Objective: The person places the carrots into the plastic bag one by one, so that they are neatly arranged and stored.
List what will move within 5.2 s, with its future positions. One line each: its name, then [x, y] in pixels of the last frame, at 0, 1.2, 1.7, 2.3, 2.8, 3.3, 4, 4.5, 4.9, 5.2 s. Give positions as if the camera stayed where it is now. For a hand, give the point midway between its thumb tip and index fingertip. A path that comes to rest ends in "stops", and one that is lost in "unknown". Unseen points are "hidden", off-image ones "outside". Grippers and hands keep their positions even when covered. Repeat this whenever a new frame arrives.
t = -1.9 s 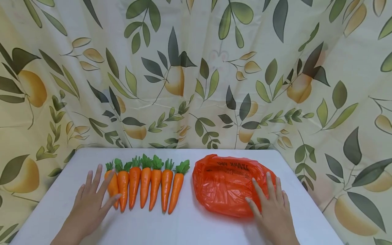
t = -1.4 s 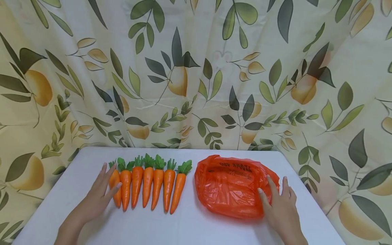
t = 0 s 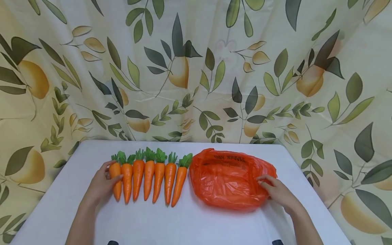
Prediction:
yellow-orange toy carrot: [116, 179] [141, 164] [179, 160] [208, 165] [230, 173] [241, 177] [241, 181] stops
left hand: [126, 169] [150, 152] [189, 148] [218, 153] [241, 162] [253, 167] [252, 172] stops

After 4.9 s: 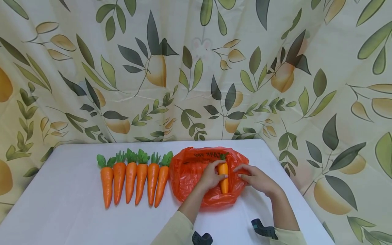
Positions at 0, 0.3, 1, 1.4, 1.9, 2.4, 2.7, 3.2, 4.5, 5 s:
left hand: [233, 168] [233, 167] [224, 161] [215, 159] [188, 155] [156, 156] [134, 157] [114, 162] [117, 172] [117, 173]
right hand: [242, 173] [242, 173] [240, 174] [242, 174] [241, 167] [248, 163] [249, 162] [249, 164] [247, 166] [247, 167]

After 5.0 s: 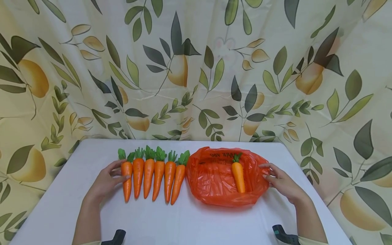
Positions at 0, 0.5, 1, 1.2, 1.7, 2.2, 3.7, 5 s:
orange toy carrot with broad leaves: [127, 179] [124, 178] [126, 175] [128, 171] [149, 162] [172, 161] [224, 169] [233, 178]
left hand: [136, 169] [134, 167] [136, 164] [139, 159] [158, 150] [181, 149] [235, 157] [243, 169]

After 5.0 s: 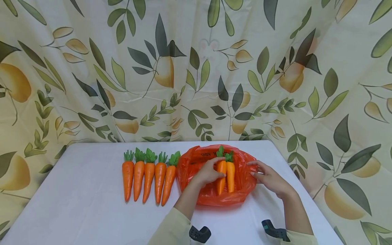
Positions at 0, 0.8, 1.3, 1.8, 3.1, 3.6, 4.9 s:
left hand: [232, 167] [232, 166] [232, 168] [230, 168] [212, 150] [181, 150] [133, 164]

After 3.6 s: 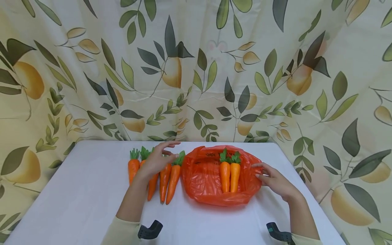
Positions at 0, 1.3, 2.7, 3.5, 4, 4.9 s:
orange toy carrot with spiky stems: [133, 172] [133, 172] [133, 179] [132, 179] [133, 176] [150, 166]
left hand: [187, 149] [139, 162] [145, 168] [144, 168] [145, 164] [162, 155]

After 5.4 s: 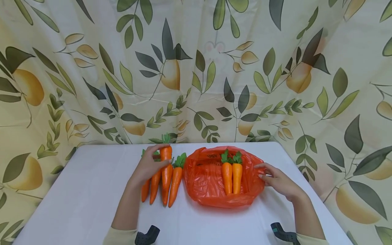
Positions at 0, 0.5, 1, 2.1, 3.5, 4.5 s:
orange toy carrot with spiky stems: [166, 165] [179, 161] [195, 160] [220, 172] [221, 179] [217, 178]
left hand: [178, 153] [192, 149] [208, 148] [233, 161] [233, 170] [228, 169]

